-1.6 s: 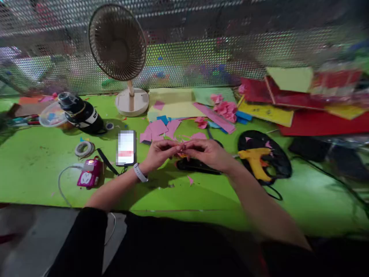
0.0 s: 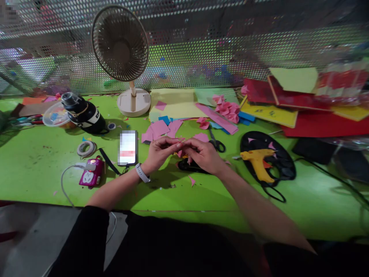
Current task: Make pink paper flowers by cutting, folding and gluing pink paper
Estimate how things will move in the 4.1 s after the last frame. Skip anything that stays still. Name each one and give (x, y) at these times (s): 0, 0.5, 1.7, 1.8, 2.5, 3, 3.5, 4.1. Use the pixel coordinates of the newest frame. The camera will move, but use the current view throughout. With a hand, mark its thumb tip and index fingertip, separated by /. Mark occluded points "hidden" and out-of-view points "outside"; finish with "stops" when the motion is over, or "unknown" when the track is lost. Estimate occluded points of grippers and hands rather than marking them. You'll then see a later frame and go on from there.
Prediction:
small fringed pink paper strip: (182, 142) (182, 143) (182, 139) (184, 139) (188, 138) (185, 139) (182, 140) (182, 142)
left hand: (183, 147)/(179, 146) (182, 144)/(180, 144) (174, 136)/(175, 139) (176, 139)/(177, 144) (182, 146)/(183, 145) (180, 142)/(181, 142) (180, 142)/(181, 141) (181, 145)/(180, 145)
right hand: (181, 148)/(178, 149) (181, 148)/(177, 149) (190, 142)/(190, 143) (193, 143)/(193, 144) (189, 141)/(188, 140) (190, 138)/(189, 136) (186, 143)/(182, 144) (184, 146)/(180, 146)

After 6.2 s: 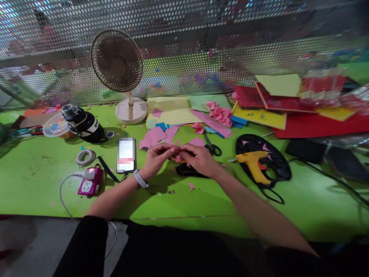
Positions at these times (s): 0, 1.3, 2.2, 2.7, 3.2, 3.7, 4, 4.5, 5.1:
small fringed pink paper strip: (178, 148) (177, 148) (172, 143) (173, 144) (175, 146) (182, 151) (182, 150) (180, 148) (183, 150)
left hand: (176, 150)/(175, 150) (176, 153)/(176, 151) (172, 146)/(169, 144) (173, 146)/(170, 145) (175, 149)/(173, 147) (180, 154)/(181, 152) (180, 156)/(183, 153) (176, 146)/(177, 149) (181, 154)/(179, 150)
right hand: (178, 153)/(173, 154) (177, 153)/(173, 152) (198, 134)/(199, 133) (214, 131)/(217, 131) (214, 129)/(216, 132) (186, 154)/(181, 149) (185, 157)/(179, 153) stops

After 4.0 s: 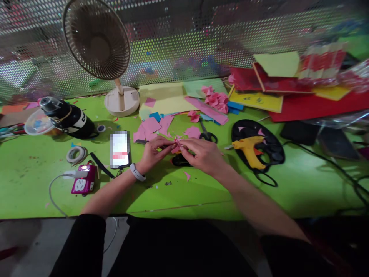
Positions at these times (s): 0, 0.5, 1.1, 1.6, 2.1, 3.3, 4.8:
pink paper flower: (194, 116) (194, 116) (194, 116) (194, 116) (194, 116) (196, 113) (196, 147)
small fringed pink paper strip: (177, 142) (174, 140) (178, 141) (178, 141) (177, 141) (160, 130) hidden
left hand: (175, 148)/(178, 144) (171, 138)/(172, 141) (176, 146)/(174, 141) (174, 143)/(175, 139) (176, 146)/(176, 143) (161, 130)/(161, 133) (180, 151)/(177, 149)
right hand: (180, 148)/(174, 145) (183, 146)/(175, 144) (182, 146)/(174, 144) (183, 145)/(176, 142) (181, 147)/(173, 145) (198, 115)/(196, 115) (193, 149)/(191, 149)

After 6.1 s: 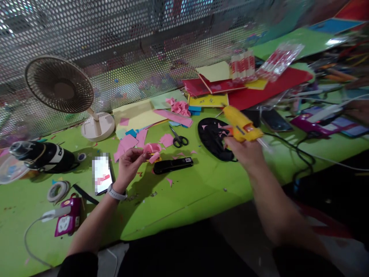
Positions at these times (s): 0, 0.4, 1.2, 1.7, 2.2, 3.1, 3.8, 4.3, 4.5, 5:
yellow hot glue gun: (240, 124) (198, 130) (169, 159) (170, 159) (170, 159) (178, 157) (217, 143) (212, 144) stops
pink paper flower: (152, 150) (152, 148) (146, 149) (146, 151) (146, 150) (146, 149) (140, 143) (132, 144) (132, 144) (135, 142)
left hand: (147, 155)/(144, 154) (148, 153)/(145, 153) (146, 154)/(146, 155) (147, 156)/(148, 156) (148, 157)/(147, 157) (143, 152)/(142, 155) (138, 149)/(136, 150) (129, 145)/(128, 149) stops
right hand: (224, 137)/(222, 130) (186, 142)/(185, 140) (164, 165)/(167, 162) (168, 167)/(168, 164) (167, 166)/(170, 164) (173, 162)/(174, 158) (217, 146)/(222, 139) (147, 173)/(146, 176) (146, 174)/(145, 176) (144, 161)/(143, 164)

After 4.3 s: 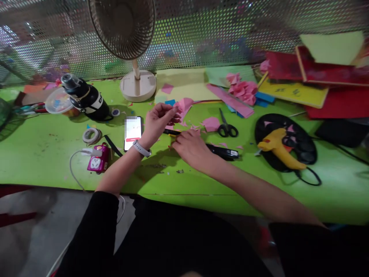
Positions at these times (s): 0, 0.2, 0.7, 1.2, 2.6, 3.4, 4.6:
pink paper flower: (183, 107) (183, 107) (184, 106) (193, 109) (188, 108) (189, 110) (195, 122)
left hand: (181, 107)/(174, 112) (180, 107)/(174, 112) (178, 108)/(173, 111) (189, 121)/(181, 116) (186, 120)/(178, 115) (185, 117)/(181, 117) (192, 127)/(189, 128)
right hand: (178, 146)/(175, 149) (175, 147)/(172, 149) (182, 133)/(180, 135) (193, 121)/(193, 122) (198, 120)/(196, 119) (194, 125)/(193, 127) (199, 124)/(196, 126)

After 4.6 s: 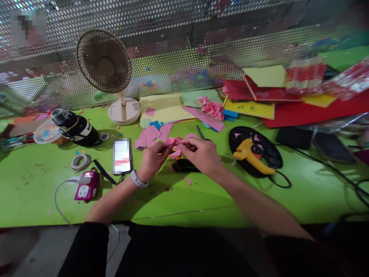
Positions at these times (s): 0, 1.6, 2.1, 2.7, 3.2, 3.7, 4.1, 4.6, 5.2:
right hand: (178, 145)/(176, 146) (179, 145)/(178, 147) (179, 144)/(177, 145) (181, 147)/(181, 140) (180, 145)/(177, 143) (179, 145)/(177, 140) (177, 147)/(173, 143) stops

